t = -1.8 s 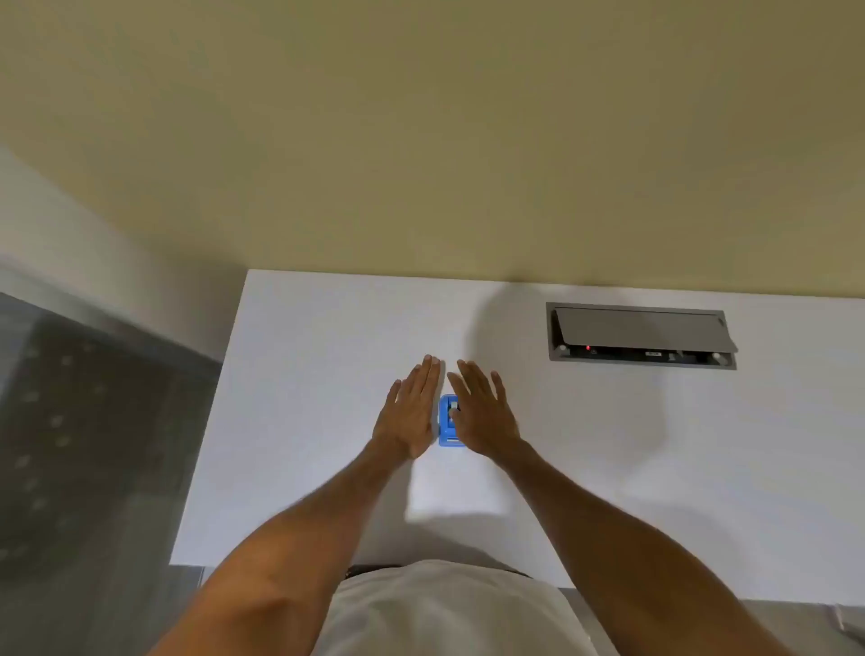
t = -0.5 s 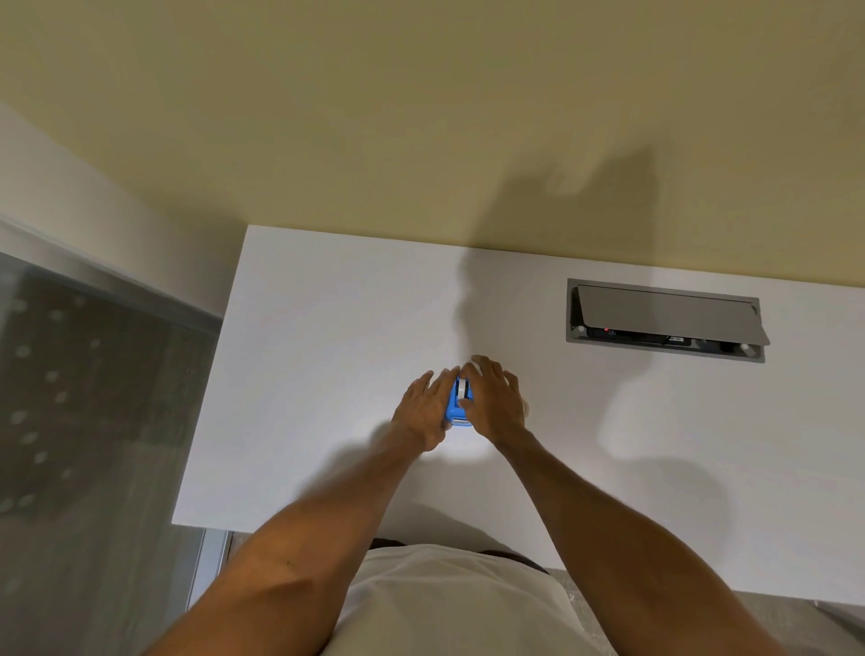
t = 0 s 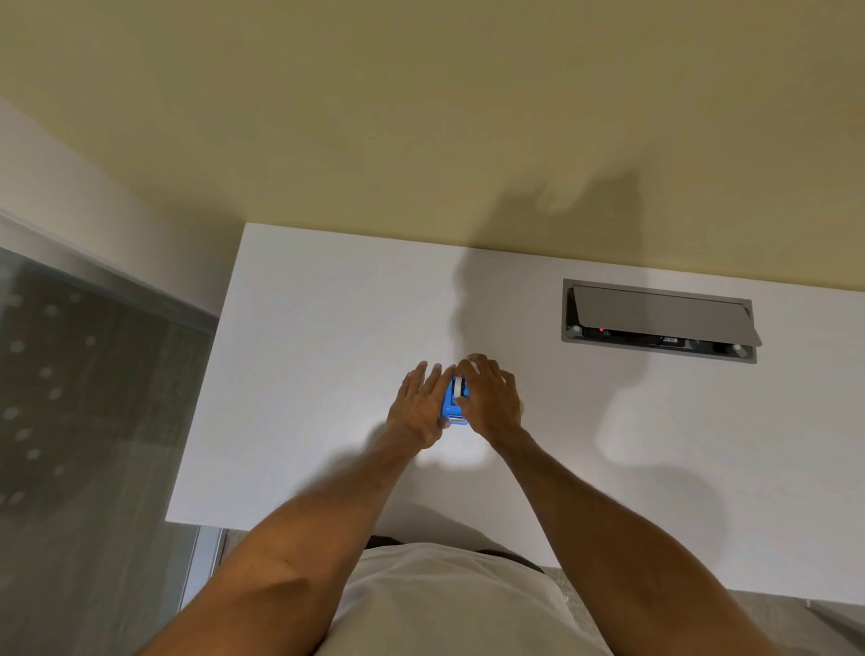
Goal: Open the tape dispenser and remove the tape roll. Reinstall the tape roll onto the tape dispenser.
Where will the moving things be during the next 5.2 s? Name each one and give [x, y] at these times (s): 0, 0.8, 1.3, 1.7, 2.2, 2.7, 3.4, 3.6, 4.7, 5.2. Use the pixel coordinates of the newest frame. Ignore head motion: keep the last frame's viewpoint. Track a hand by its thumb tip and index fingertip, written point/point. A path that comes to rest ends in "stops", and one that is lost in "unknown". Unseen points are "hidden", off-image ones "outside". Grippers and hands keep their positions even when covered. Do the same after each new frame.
small whitish tape roll: [458, 387] [448, 356] [455, 366] [454, 369] [450, 370] [434, 353] [404, 373] stops
black tape spindle: hidden [446, 357] [454, 368] [455, 371] [450, 372] [457, 365] [450, 359] [450, 358] [481, 378] [494, 376]
left hand: [451, 415]/[447, 366] [429, 345]/[444, 363] [455, 361]/[455, 367] [454, 367]/[452, 368] [442, 349]/[453, 365] [447, 352]/[434, 355] [399, 386]/[399, 363] [397, 385]/[400, 362] [471, 387]/[475, 374] [487, 377]/[487, 372]
right hand: [456, 393]/[463, 364] [452, 371]/[454, 348] [454, 374]/[453, 365] [457, 382]/[453, 370] [464, 373]/[454, 383] [461, 370]/[464, 351] [456, 363]/[457, 357] [456, 363]/[456, 356] [490, 386]/[493, 379] [525, 414]/[523, 382]

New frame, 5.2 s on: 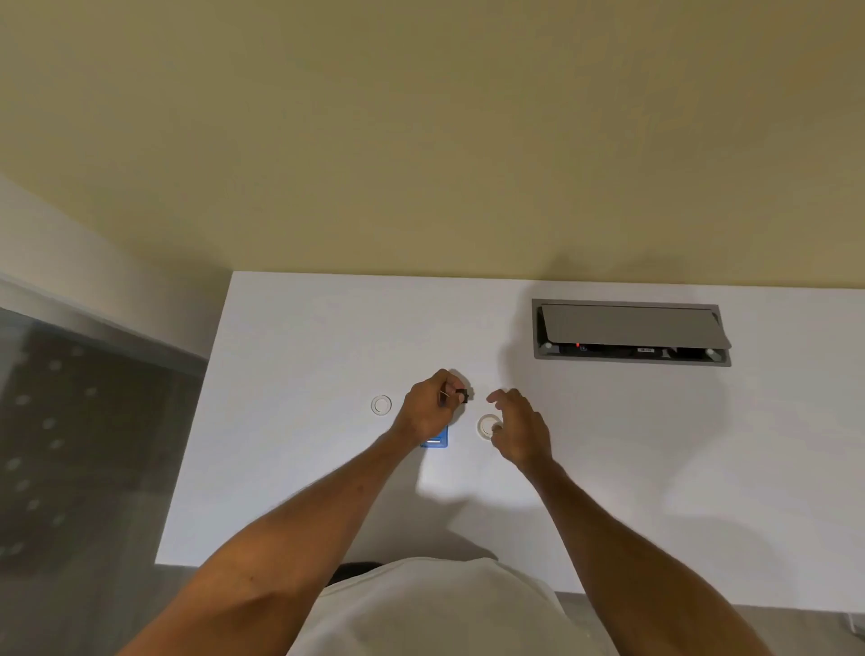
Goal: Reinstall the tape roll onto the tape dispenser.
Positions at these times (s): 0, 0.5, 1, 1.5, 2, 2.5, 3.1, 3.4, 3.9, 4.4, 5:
small whitish tape roll: [488, 426] [488, 426] [486, 415] [464, 404] [453, 400] [453, 398] [454, 396] [455, 395] [453, 394] [447, 407] [433, 408]
black tape spindle: [461, 395] [457, 395] [453, 411] [449, 399] [445, 399] [447, 396] [448, 394] [447, 393] [445, 392] [442, 409] [439, 407]
left hand: [454, 396]/[455, 391] [454, 393]/[452, 389] [444, 408]/[449, 406] [440, 403]/[451, 397] [436, 399]/[442, 391] [439, 393]/[438, 390] [440, 397]/[440, 394] [433, 398]/[445, 396] [435, 398]/[440, 391] [404, 404]/[419, 395] [402, 424]/[418, 394]
right hand: [497, 431]/[493, 400] [485, 433]/[491, 398] [476, 420]/[487, 407] [469, 421]/[473, 402] [454, 418]/[458, 397] [453, 410]/[451, 386] [457, 415]/[457, 386] [460, 411]/[459, 386] [457, 409]/[455, 388] [447, 416]/[449, 396] [439, 417]/[437, 397]

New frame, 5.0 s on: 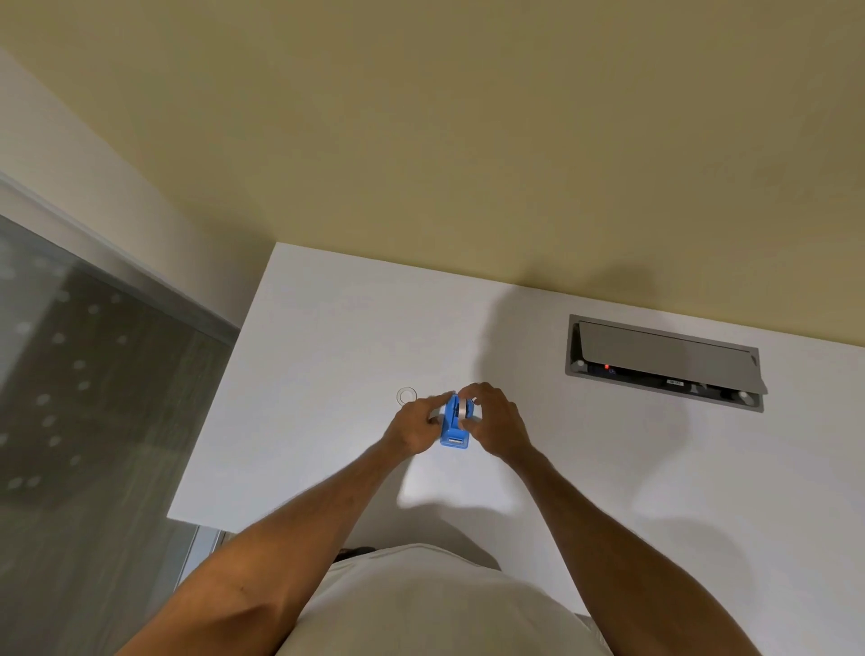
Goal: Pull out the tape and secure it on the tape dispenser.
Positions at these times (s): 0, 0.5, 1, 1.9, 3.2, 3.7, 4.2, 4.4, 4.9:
left hand: [430, 420]/[448, 392] [430, 419]/[449, 398] [437, 421]/[456, 396] [460, 418]/[464, 399] [457, 416]/[462, 396] stops
right hand: [468, 418]/[467, 398] [463, 416]/[464, 396] [459, 418]/[462, 394] [466, 404]/[469, 398] [472, 401]/[479, 409] [468, 398]/[477, 402] [469, 391]/[473, 399] stops

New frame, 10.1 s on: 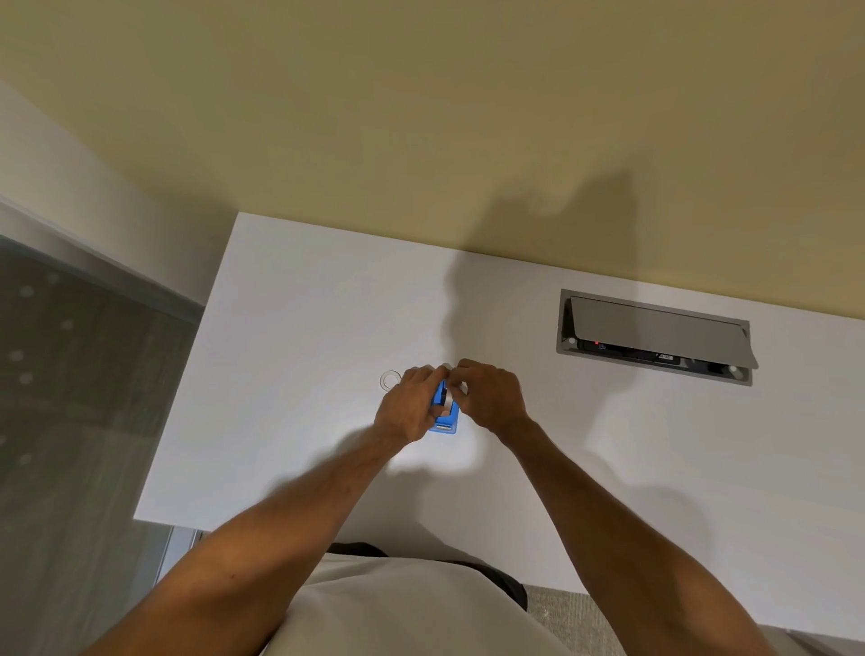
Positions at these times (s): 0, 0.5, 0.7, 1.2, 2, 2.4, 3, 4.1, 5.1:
left hand: [443, 405]/[444, 372] [448, 403]/[444, 372] [447, 403]/[444, 374] [448, 403]/[444, 378] [439, 416]/[442, 378] [438, 428]/[441, 380] [436, 428]/[439, 377] [422, 397]/[438, 393] [443, 435]/[446, 389]
right hand: [451, 376]/[457, 383] [451, 396]/[455, 378] [450, 395]/[452, 375] [451, 394]/[456, 381] [445, 404]/[456, 374] [444, 403]/[457, 377] [444, 403]/[453, 379] [462, 398]/[473, 395] [447, 401]/[455, 377]

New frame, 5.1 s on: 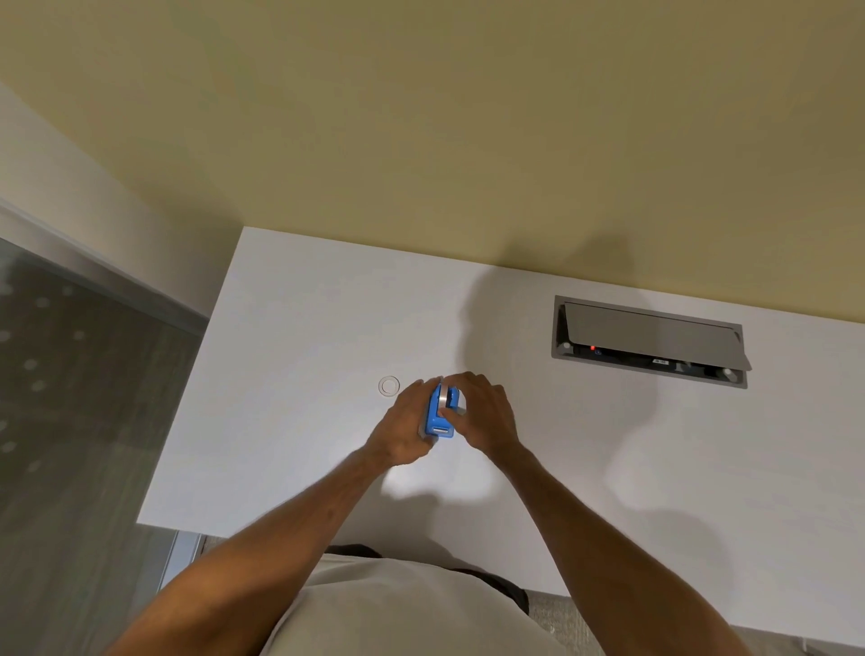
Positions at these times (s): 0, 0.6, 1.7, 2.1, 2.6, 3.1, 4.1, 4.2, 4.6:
left hand: [439, 436]/[442, 392] [436, 431]/[439, 387] [443, 408]/[441, 382] [443, 408]/[440, 385] [440, 406]/[435, 382] [439, 407]/[436, 382] [413, 409]/[436, 387] stops
right hand: [443, 402]/[451, 380] [440, 404]/[451, 378] [441, 402]/[447, 380] [441, 401]/[449, 392] [440, 409]/[451, 398] [447, 400]/[449, 390] unknown

